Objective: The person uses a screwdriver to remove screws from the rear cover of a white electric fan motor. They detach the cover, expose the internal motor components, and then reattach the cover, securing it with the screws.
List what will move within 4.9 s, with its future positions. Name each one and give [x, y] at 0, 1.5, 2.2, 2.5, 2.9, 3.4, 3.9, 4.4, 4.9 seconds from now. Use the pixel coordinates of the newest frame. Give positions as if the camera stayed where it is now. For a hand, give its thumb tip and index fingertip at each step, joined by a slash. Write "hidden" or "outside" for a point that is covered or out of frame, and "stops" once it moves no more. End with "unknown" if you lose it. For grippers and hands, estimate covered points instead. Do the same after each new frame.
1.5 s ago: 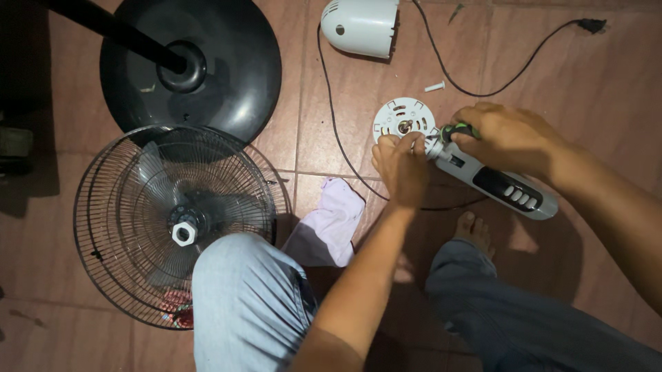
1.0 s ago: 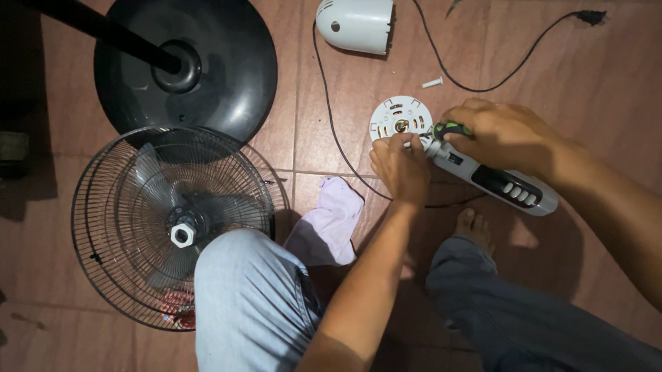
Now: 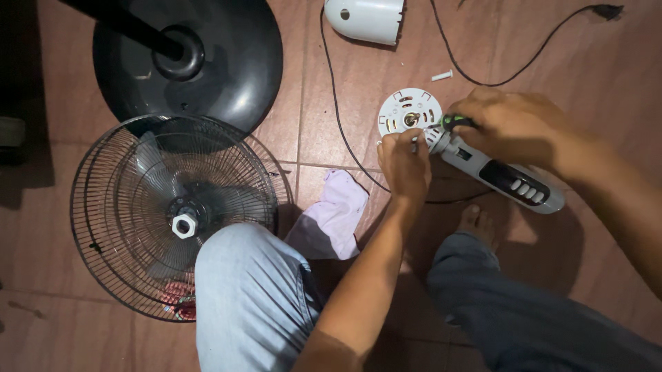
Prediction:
white fan motor assembly with control panel: [460, 155] [413, 116] [411, 115] [411, 117] [410, 117] [446, 150] [447, 155] [417, 121] [412, 122]
green and black screwdriver: [451, 122] [422, 132] [419, 130] [427, 122] [422, 120] [426, 128] stops
right hand: [456, 134]/[449, 114] [427, 145]/[417, 119] [435, 143]/[421, 126] [437, 136]/[453, 125] [434, 151]/[422, 131] [424, 122]/[467, 132] [426, 127]/[449, 125] [443, 140]/[448, 127] [427, 144]/[438, 132]

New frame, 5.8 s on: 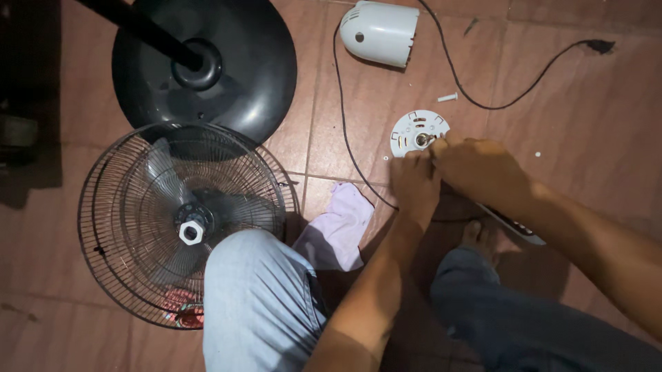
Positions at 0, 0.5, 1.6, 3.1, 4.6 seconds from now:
white fan motor assembly with control panel: [422, 137] [426, 139] [454, 174] [465, 162] [458, 178]
green and black screwdriver: [433, 150] hidden [478, 155] [515, 188] [486, 183]
left hand: [439, 164]/[431, 151] [438, 169]/[434, 153] [396, 143]/[393, 135] [385, 146]/[391, 136] [435, 158]/[434, 176]
right hand: [444, 162]/[446, 154] [441, 168]/[446, 159] [484, 139]/[477, 149] [459, 181]/[453, 154] [445, 161]/[441, 170]

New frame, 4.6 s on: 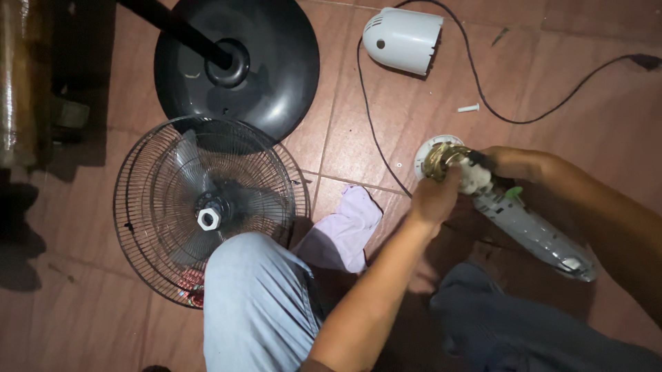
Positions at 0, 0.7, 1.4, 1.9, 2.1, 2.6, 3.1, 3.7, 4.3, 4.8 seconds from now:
white fan motor assembly with control panel: [481, 188] [497, 182] [490, 188] [480, 177] [469, 166] [429, 160] [441, 153] [436, 150] [457, 155] [455, 162]
green and black screwdriver: [512, 194] [525, 193] [533, 217] [508, 206] [499, 200] [469, 205] [479, 198] [475, 197] [491, 174] [504, 182]
left hand: [455, 166]/[455, 185] [489, 150]/[462, 141] [469, 160]/[449, 142] [433, 150]/[432, 136] [421, 157]/[424, 137] [389, 149]/[389, 139] [369, 159]/[371, 152] [373, 145]/[377, 143] [395, 130]/[391, 137] [421, 63]/[392, 39]
right hand: [470, 169]/[465, 178] [493, 160]/[501, 169] [491, 201]/[486, 180] [459, 178]/[463, 166] [448, 169]/[459, 159] [423, 176]/[443, 157] [434, 159]/[453, 146] [430, 165]/[445, 140] [458, 134]/[453, 134] [459, 159]/[454, 160]

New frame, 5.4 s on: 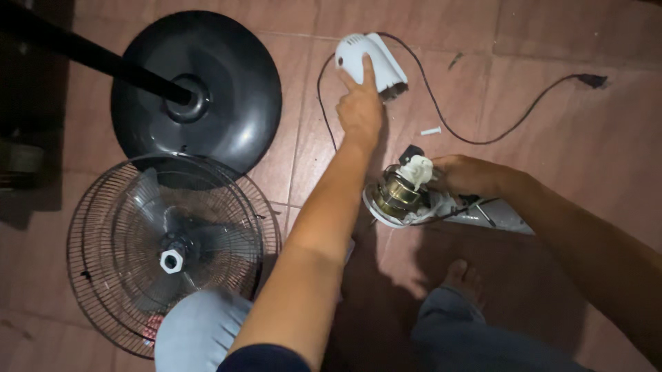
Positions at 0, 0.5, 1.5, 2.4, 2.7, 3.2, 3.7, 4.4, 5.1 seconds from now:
white fan motor assembly with control panel: [424, 194] [434, 213] [445, 224] [447, 219] [445, 218] [446, 222] [446, 226] [457, 215] [467, 217]
green and black screwdriver: [478, 207] [490, 214] [500, 236] [490, 230] [492, 235] [496, 241] [496, 237] [491, 236] [470, 188]
white domed motor cover: [370, 65] [392, 156] [397, 159] [412, 150] [422, 148] [404, 135] [438, 171] [423, 167] [430, 176]
left hand: [376, 100]/[363, 52] [371, 164]/[363, 139] [383, 178]/[368, 145] [396, 206]/[394, 198] [435, 153]/[401, 113] [415, 153]/[377, 113] [444, 202]/[411, 142] [435, 182]/[403, 152] [436, 192]/[396, 153]
right hand: [425, 184]/[423, 187] [434, 202]/[429, 200] [463, 219]/[430, 211] [450, 210]/[434, 196] [452, 213]/[432, 195] [450, 215]/[443, 201] [456, 217]/[455, 209] [459, 213]/[442, 193] [474, 166]/[475, 173]

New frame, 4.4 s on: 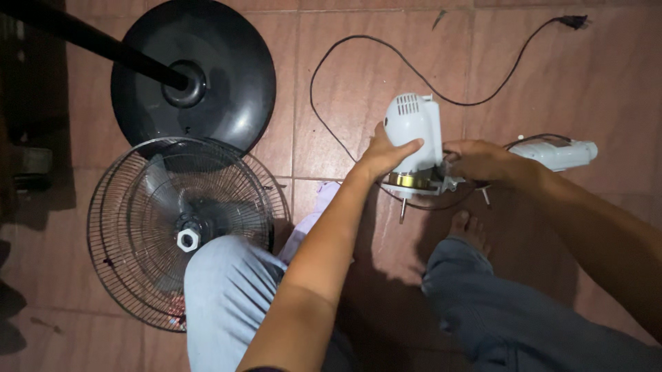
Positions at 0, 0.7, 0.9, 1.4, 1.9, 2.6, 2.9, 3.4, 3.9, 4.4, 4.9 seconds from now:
white fan motor assembly with control panel: [450, 178] [461, 179] [459, 179] [454, 178] [453, 180] [459, 164] [464, 168] [452, 174] [447, 181] [435, 190] [435, 185]
green and black screwdriver: [483, 190] [461, 151] [459, 150] hidden hidden hidden hidden hidden hidden hidden hidden
white domed motor cover: [413, 132] [421, 141] [423, 143] [417, 140] [416, 144] [422, 131] [428, 129] [417, 138] [408, 149] [406, 148] [405, 133]
left hand: [423, 141]/[391, 118] [426, 152]/[385, 122] [427, 187]/[393, 126] [396, 191]/[383, 183] [422, 199]/[420, 190] [409, 177]/[396, 162] [399, 182]/[392, 163] [382, 190]/[371, 159] [375, 198]/[371, 173] [368, 192]/[360, 168] [396, 176]/[387, 204]
right hand: [451, 172]/[433, 155] [463, 128]/[465, 135] [453, 135]/[456, 133] [422, 123]/[421, 94] [402, 132]/[413, 101] [433, 110]/[433, 77] [451, 112]/[438, 73] [444, 132]/[438, 76] [435, 156]/[424, 90] [428, 149]/[428, 93] [429, 86]/[401, 94]

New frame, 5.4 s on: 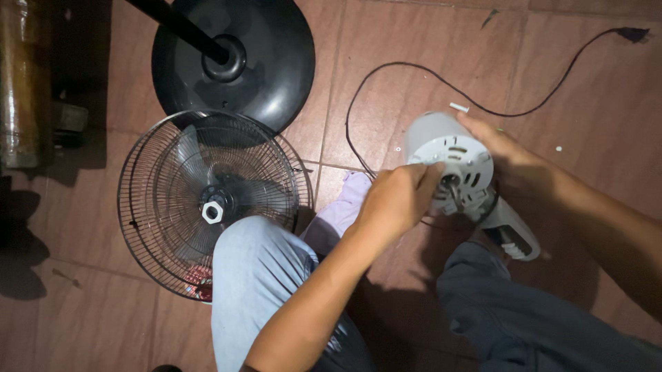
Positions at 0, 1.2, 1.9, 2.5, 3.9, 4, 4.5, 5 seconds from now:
white fan motor assembly with control panel: [471, 194] [453, 193] [467, 179] [466, 186] [462, 181] [462, 183] [466, 186] [471, 188]
white domed motor cover: [437, 132] [412, 137] [404, 143] [402, 141] [409, 151] [411, 152] [415, 154] [419, 154]
left hand: [439, 168]/[427, 191] [421, 153]/[400, 131] [422, 167]/[382, 113] [418, 148]/[406, 120] [431, 195]/[403, 118] [435, 195]/[409, 116] [438, 196]/[420, 116] [439, 202]/[428, 121]
right hand: [461, 118]/[434, 142] [437, 166]/[430, 130] [470, 140]/[449, 139] [461, 156]/[435, 154] [432, 168]/[445, 120] [430, 171]/[441, 124] [439, 177]/[454, 113] [451, 167]/[457, 120]

